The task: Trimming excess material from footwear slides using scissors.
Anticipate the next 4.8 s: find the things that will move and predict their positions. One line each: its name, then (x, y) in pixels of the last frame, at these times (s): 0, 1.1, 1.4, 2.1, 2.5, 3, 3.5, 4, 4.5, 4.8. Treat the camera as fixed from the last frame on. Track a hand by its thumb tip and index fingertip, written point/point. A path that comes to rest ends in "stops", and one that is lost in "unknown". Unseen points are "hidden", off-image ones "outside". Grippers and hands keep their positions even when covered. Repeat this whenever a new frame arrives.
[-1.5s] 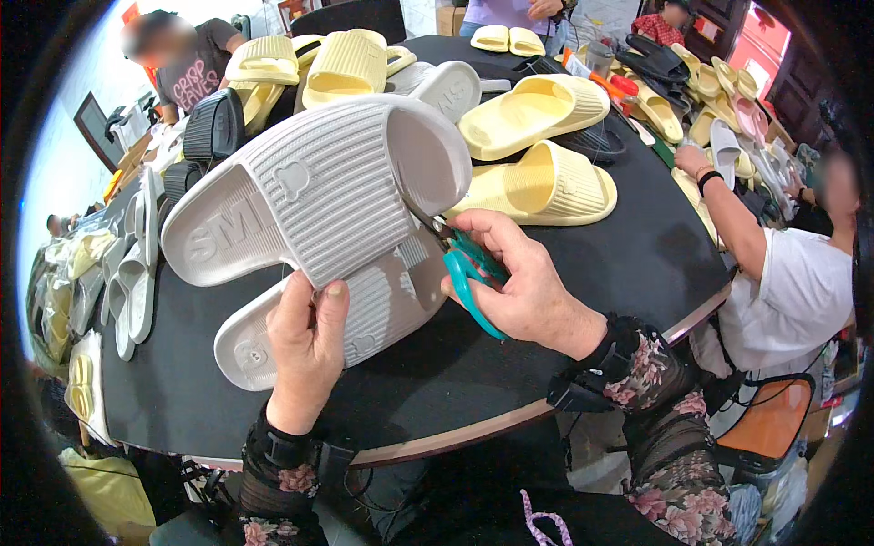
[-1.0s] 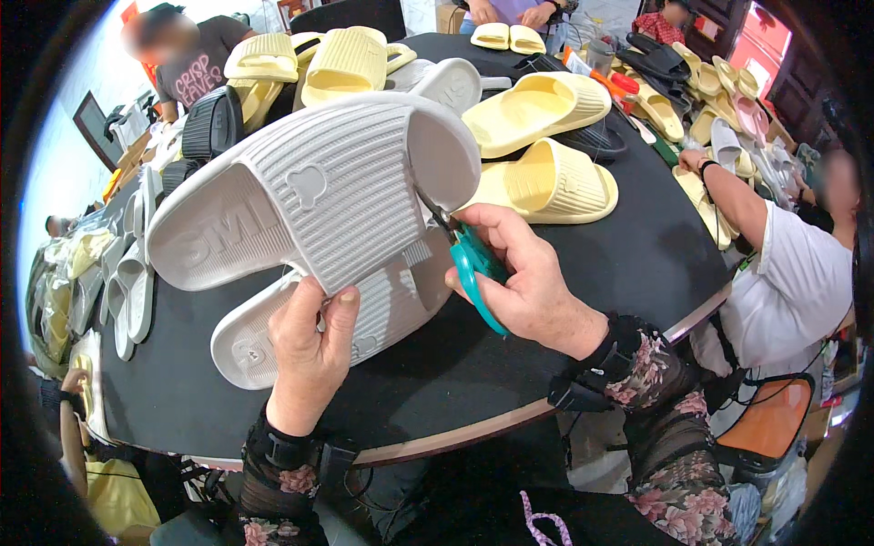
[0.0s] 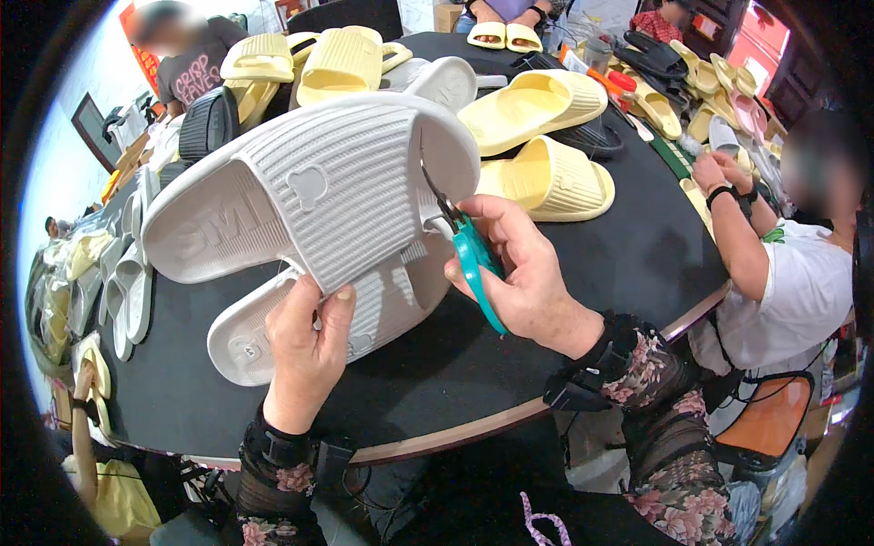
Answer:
teal-handled scissors: (466, 240) (467, 231) (469, 227) (474, 228) (487, 215) (458, 240) (445, 254) (447, 250) (453, 243) (446, 246)
left hand: (340, 290)/(336, 260) (350, 293)/(347, 275) (353, 294)/(346, 280) (353, 293)/(346, 275) (320, 274)/(320, 243) (312, 269)/(319, 243) (300, 257)/(313, 237) (304, 262)/(317, 245) (303, 259)/(314, 238) (298, 259)/(311, 238)
right hand: (445, 270)/(463, 209) (451, 259)/(467, 198) (451, 254)/(473, 194) (459, 251)/(464, 190) (467, 237)/(478, 186) (443, 269)/(452, 214) (441, 281)/(442, 225) (447, 274)/(449, 223) (450, 267)/(453, 216) (446, 275)/(447, 220)

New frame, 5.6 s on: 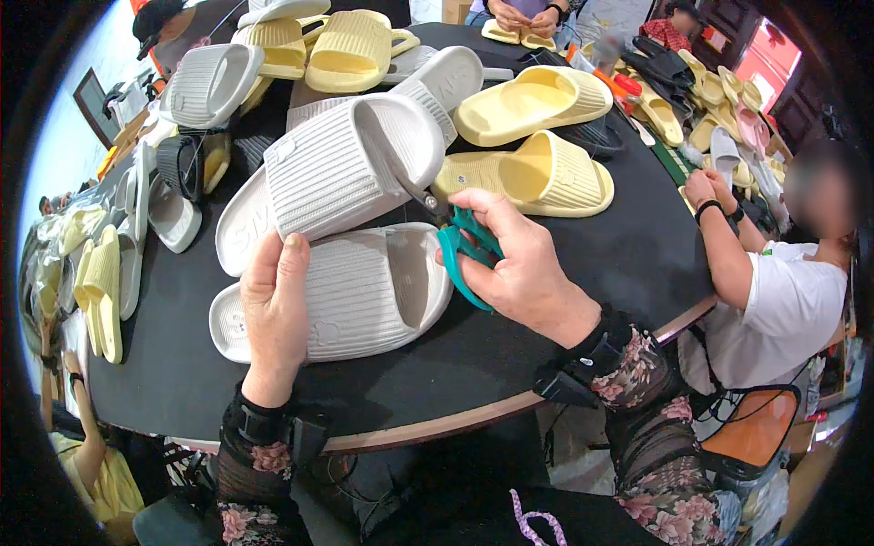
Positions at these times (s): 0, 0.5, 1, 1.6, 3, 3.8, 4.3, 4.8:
teal-handled scissors: (452, 228) (490, 189) (504, 183) (659, 221) (628, 260) (635, 252) (631, 264) (634, 268)
light gray ribbed slide: (328, 175) (345, 178) (351, 188) outside (603, 361) (690, 189) (677, 151) (661, 130)
light gray ribbed slide: (335, 296) (335, 296) (335, 296) (389, 365) (437, 389) (546, 215) (560, 181) (559, 161)
left hand: (292, 238)/(308, 221) (323, 250)/(326, 254) (361, 266)/(366, 239) (380, 306)/(381, 262) (402, 441)/(434, 381) (524, 269)/(555, 194) (544, 230)/(562, 163) (563, 207)/(571, 144)
right hand: (448, 255)/(455, 202) (469, 202)/(479, 165) (485, 201)/(497, 168) (638, 242)/(650, 193) (616, 273)/(622, 247) (623, 262)/(635, 236) (619, 278)/(633, 244) (619, 281)/(636, 246)

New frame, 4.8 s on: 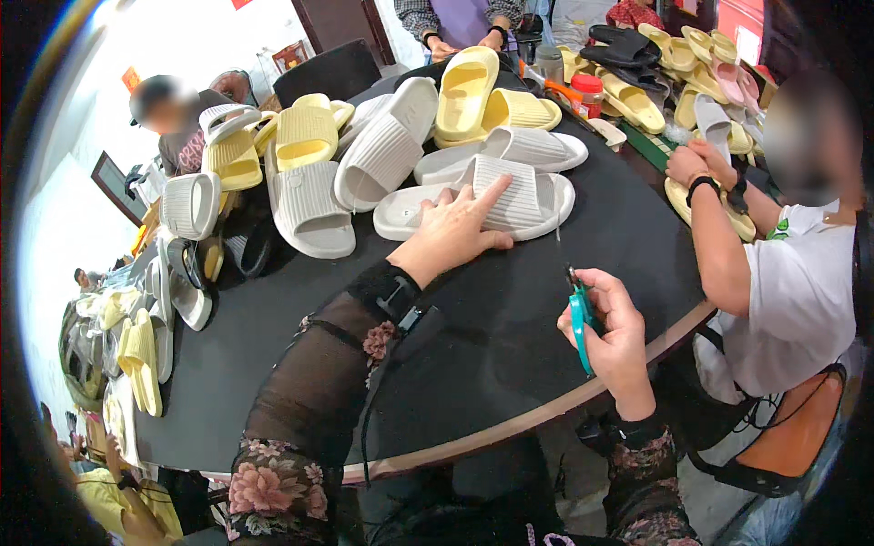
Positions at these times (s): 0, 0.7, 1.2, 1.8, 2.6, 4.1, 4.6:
teal-handled scissors: (578, 300) (583, 302) (580, 295) (549, 312) (354, 344) (345, 298) (364, 275)
light gray ribbed slide: (503, 153) (411, 164) stops
light gray ribbed slide: (478, 205) (474, 193) (460, 197) stops
light gray ribbed slide: (190, 206) (190, 206) (190, 206) (190, 206) (187, 203) (340, 284) (340, 284)
bunch of gray and yellow slides: (330, 167) (330, 167) (330, 167) (330, 167) (330, 167) (330, 167) (348, 156)
left hand: (506, 246)/(504, 179) (506, 228)/(508, 168) (351, 210)/(333, 169) (243, 248)/(229, 247) (216, 211)/(200, 215) (254, 272)/(252, 252) (322, 173)/(297, 162)
right hand: (561, 318)/(577, 275) (575, 313)/(581, 272) (574, 312)/(581, 274) (557, 323)/(558, 285) (369, 351)/(355, 322) (334, 320)/(338, 279) (352, 294)/(362, 260)

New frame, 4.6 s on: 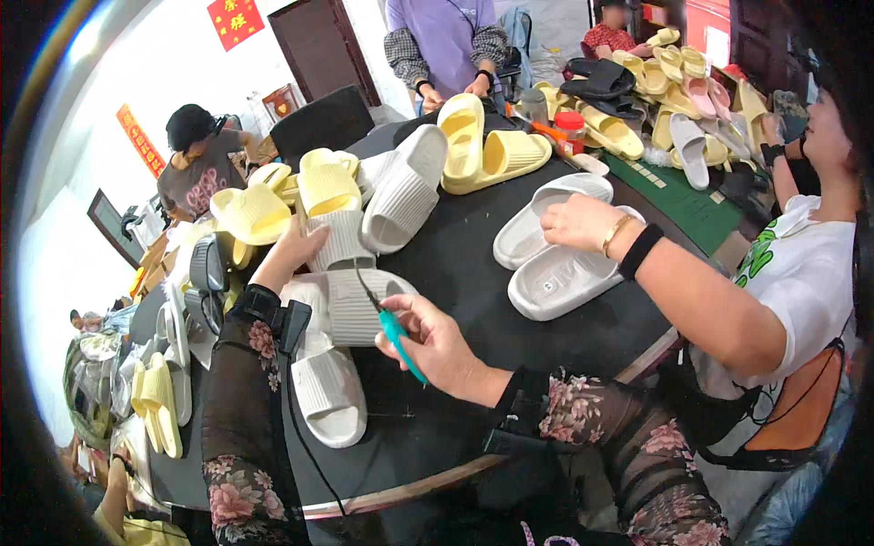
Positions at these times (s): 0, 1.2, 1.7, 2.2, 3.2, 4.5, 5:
teal-handled scissors: (388, 322) (408, 291) (400, 301) (402, 298) hidden (407, 306) (406, 308)
bunch of gray and yellow slides: (355, 212) (471, 207) (527, 239) stops
left hand: (331, 227)/(303, 216) (447, 224)/(442, 183) (321, 225)/(323, 225) (290, 165)/(306, 148) unknown
right hand: (380, 340)/(384, 309) (393, 315)/(400, 271) (385, 322)/(393, 285) (393, 319)/(396, 287) (409, 327)/(408, 290) (404, 328)/(400, 292) (402, 329)/(397, 296)

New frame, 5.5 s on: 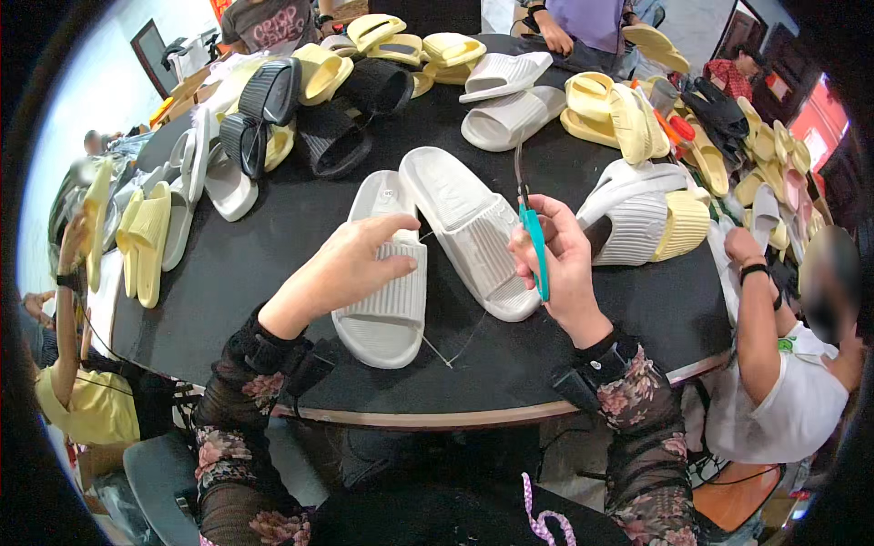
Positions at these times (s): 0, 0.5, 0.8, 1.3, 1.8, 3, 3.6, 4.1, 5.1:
teal-handled scissors: (529, 222) (530, 219) (528, 220) (522, 227) (480, 269) (475, 278) (480, 271) (483, 267) (487, 259)
light gray ribbed slide: (468, 233) (480, 231) (470, 230) (346, 187) (314, 184) (329, 182) (340, 184) (348, 182) (358, 176)
light gray ribbed slide: (381, 270) (423, 273) (425, 290) (397, 254) (368, 242) (369, 251) (376, 256) (378, 258) (387, 266)
left hand: (411, 266)/(414, 225) (458, 247)/(461, 216) (463, 273)/(455, 249) (384, 227)/(384, 191) (352, 220)/(344, 190) (371, 241)/(353, 186) (384, 250)/(368, 191) (394, 253)/(376, 198) (391, 253)/(381, 199)
right hand: (514, 237)/(523, 203) (517, 237)/(525, 199) (513, 236)/(522, 203) (510, 245)/(514, 207) (467, 295)/(473, 251) (467, 297)/(474, 258) (471, 290)/(480, 256) (473, 286)/(483, 249) (474, 279)/(487, 239)

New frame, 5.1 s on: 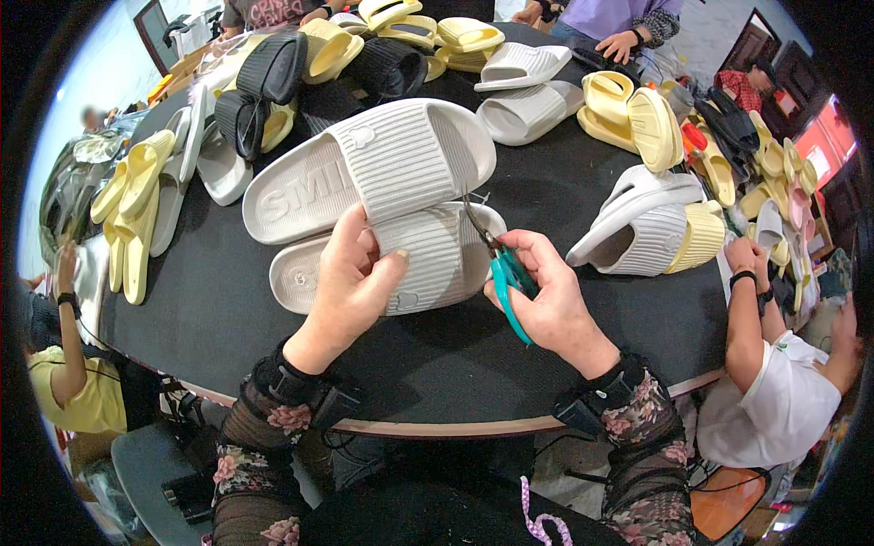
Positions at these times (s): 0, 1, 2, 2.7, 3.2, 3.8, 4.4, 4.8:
teal-handled scissors: (503, 265) (505, 268) (517, 261) (532, 257) (536, 255) (534, 256) (515, 256) (507, 263)
light gray ribbed slide: (369, 167) (381, 167) (394, 170) (405, 177) (405, 178) (403, 176) (381, 171) (379, 174)
left hand: (401, 254)/(392, 193) (404, 247)/(402, 204) (413, 264)/(411, 223) (424, 279)/(427, 241) (426, 281)/(428, 242) (425, 280)/(425, 243) (411, 259)/(400, 207) (412, 265)/(404, 213)
right hand: (488, 285)/(503, 242) (489, 291)/(506, 246) (498, 285)/(515, 236) (508, 280)/(532, 226) (514, 276)/(537, 224) (514, 275)/(536, 228) (501, 276)/(520, 229) (497, 280)/(511, 243)

